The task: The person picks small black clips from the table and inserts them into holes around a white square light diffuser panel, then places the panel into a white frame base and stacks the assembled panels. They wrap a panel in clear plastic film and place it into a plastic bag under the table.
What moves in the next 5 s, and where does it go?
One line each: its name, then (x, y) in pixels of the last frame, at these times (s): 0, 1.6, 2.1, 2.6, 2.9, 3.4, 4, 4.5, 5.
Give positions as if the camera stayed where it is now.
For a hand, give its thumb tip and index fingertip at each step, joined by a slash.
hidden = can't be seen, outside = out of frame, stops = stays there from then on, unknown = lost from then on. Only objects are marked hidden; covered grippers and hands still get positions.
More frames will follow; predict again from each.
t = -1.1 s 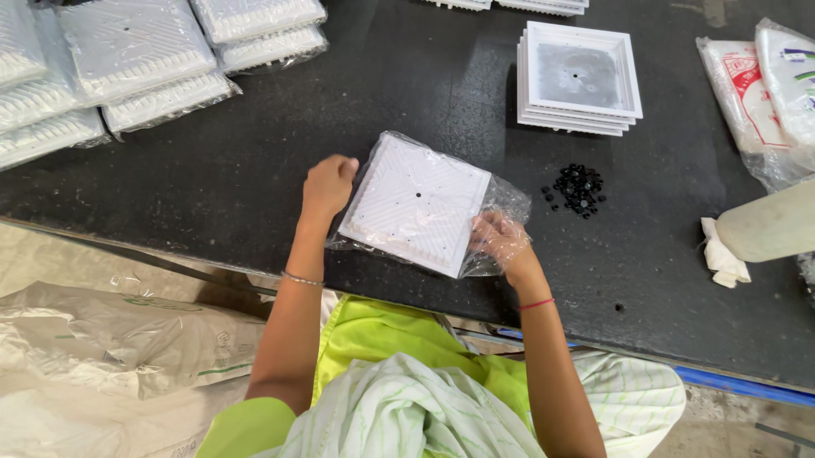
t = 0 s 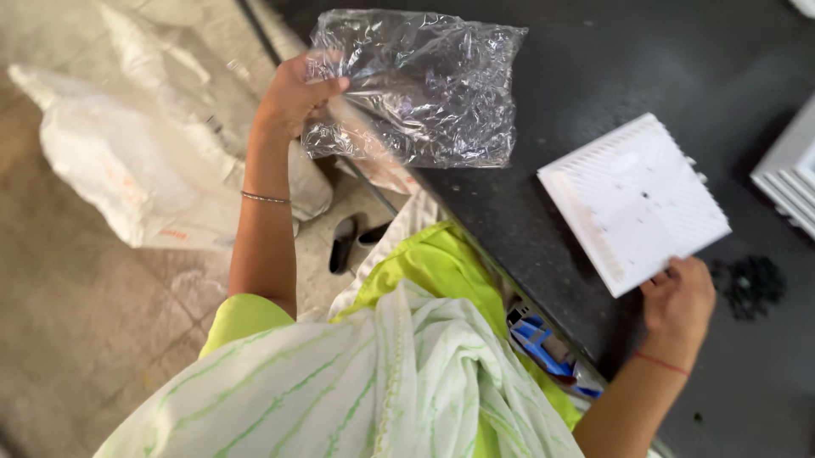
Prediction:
white square diffuser panel: (634, 202) hidden hidden (672, 237) (674, 223) (670, 213) (669, 213) (673, 216) (675, 221)
clear plastic wrapper: (414, 89) hidden hidden (366, 209) (309, 280) (345, 157) (325, 245) (299, 195) hidden
small white plastic bag: (372, 155) hidden hidden (323, 117) (334, 156) (355, 128) (329, 131) (331, 121) (332, 115)
left hand: (332, 76)/(328, 54) (412, 34)/(405, 35) (406, 25)/(404, 24) (366, 140)/(368, 137) (300, 222)/(301, 213) (343, 64)/(342, 53) (319, 187)/(310, 170) (278, 120)/(284, 116) (334, 82)/(339, 101)

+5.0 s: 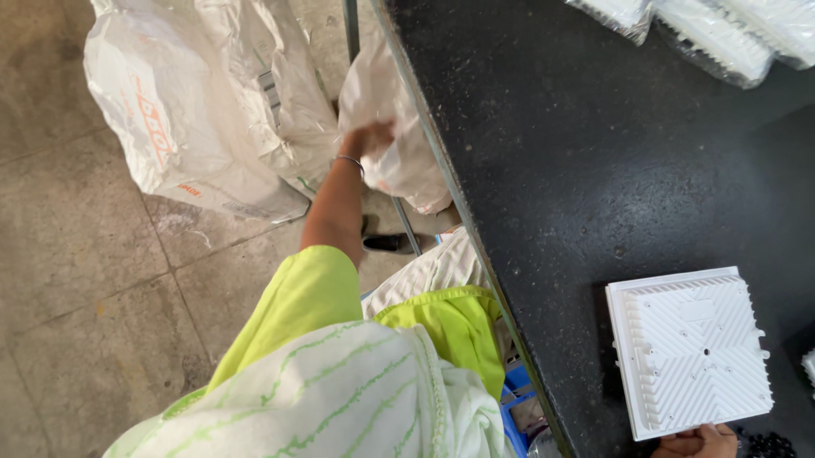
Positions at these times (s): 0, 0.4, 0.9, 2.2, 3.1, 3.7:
small white plastic bag: (395, 130) (391, 137) (397, 135) (388, 137) (397, 140) (395, 155)
left hand: (409, 96)/(404, 116) (399, 149)/(385, 156) (369, 116)/(358, 96) (336, 156)/(332, 117) (438, 141)/(444, 136) (376, 169)/(378, 149)
right hand: (705, 413)/(684, 396) (701, 431)/(696, 423) (704, 432)/(701, 417) (701, 424)/(705, 411) (699, 431)/(701, 419) (692, 423)/(691, 415)

